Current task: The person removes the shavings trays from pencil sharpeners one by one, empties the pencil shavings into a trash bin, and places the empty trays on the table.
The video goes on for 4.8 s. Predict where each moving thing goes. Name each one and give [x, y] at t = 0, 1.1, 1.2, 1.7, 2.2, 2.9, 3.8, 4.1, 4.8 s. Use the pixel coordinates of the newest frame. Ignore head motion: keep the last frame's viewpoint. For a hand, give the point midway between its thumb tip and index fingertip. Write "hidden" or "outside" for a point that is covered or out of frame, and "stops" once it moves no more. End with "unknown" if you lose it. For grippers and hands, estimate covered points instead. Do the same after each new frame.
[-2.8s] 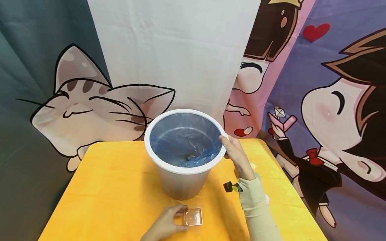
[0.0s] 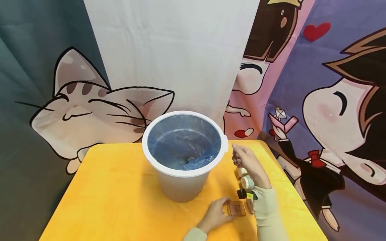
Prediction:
mint green pencil sharpener: [247, 183] [247, 181] [247, 181] [248, 181] [249, 178] [237, 180] [231, 183] [231, 184] [247, 178]
smoky gray shavings tray: hidden hidden hidden [244, 188] [245, 185] [232, 188] [227, 192] stops
left hand: [234, 212] [234, 212] [234, 213] [232, 211] [231, 197] [234, 190] [231, 192] [231, 194] [225, 196]
right hand: [235, 151] [247, 181] [247, 182] [249, 180] [248, 175] [234, 178] [228, 182] [229, 184] [247, 176]

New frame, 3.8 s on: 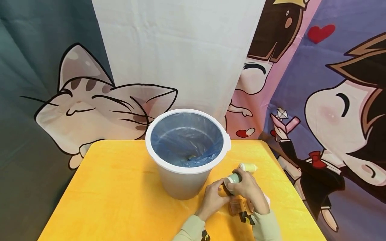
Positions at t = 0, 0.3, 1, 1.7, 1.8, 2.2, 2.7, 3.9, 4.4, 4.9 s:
mint green pencil sharpener: [233, 181] [232, 182] [248, 177] [249, 180] [248, 180] [248, 182] [247, 183] [243, 183] [243, 183] hidden
smoky gray shavings tray: [229, 190] [228, 191] [227, 193] [227, 193] [227, 193] [223, 197] [217, 204] [190, 211] [174, 214] [150, 207]
left hand: [233, 190] [233, 192] [226, 195] [226, 195] [225, 195] [221, 199] [216, 207] [185, 213] [169, 215] [145, 207]
right hand: [230, 180] [230, 182] [248, 175] [248, 179] [248, 180] [247, 182] [245, 184] [228, 140] [225, 137] [221, 135]

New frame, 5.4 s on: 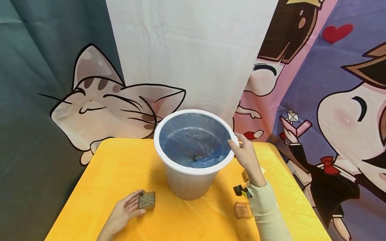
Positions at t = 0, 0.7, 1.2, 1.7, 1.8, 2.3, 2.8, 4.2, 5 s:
smoky gray shavings tray: [147, 200] [142, 187] [134, 171] [131, 155] [130, 152] [133, 142] [137, 136] [181, 131] [182, 130]
left hand: [142, 201] [137, 185] [127, 170] [122, 156] [122, 153] [126, 144] [129, 137] [176, 133] [177, 132]

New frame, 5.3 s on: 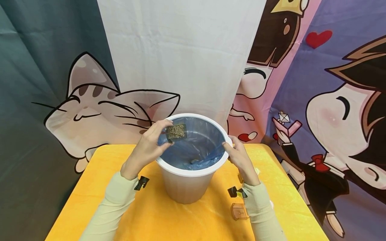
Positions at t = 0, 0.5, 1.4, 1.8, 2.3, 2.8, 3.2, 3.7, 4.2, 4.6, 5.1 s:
smoky gray shavings tray: [176, 132] [176, 133] [177, 130] [176, 126] [178, 125] [177, 125] [175, 127] [172, 131] [175, 135] [174, 137] [166, 141]
left hand: [171, 134] [170, 135] [169, 131] [170, 133] [172, 132] [171, 132] [166, 130] [168, 135] [169, 136] [168, 138] [158, 141]

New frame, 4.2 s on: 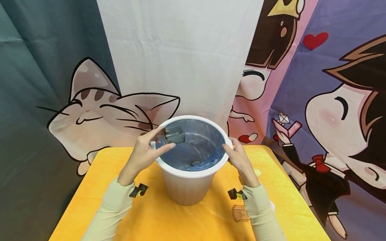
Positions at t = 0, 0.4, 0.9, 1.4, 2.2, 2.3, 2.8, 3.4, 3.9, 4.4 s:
smoky gray shavings tray: [174, 136] [173, 139] [165, 142] [149, 149] [128, 162] [128, 164] [138, 181] [164, 192] [182, 204] [202, 206]
left hand: [168, 137] [167, 140] [158, 142] [142, 150] [119, 164] [120, 166] [130, 182] [156, 194] [176, 204] [198, 208]

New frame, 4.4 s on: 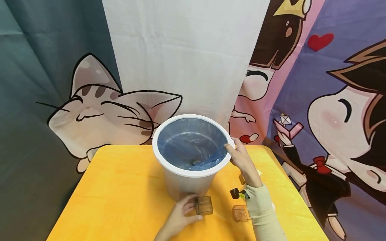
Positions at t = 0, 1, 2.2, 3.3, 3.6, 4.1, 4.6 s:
smoky gray shavings tray: [204, 206] [236, 198] [234, 196] stops
left hand: [200, 208] [234, 199] [230, 196] [229, 197] [227, 198] [226, 194] [229, 192]
right hand: [226, 142] [226, 143] [226, 143] [233, 146] [241, 156] [247, 169] [247, 172]

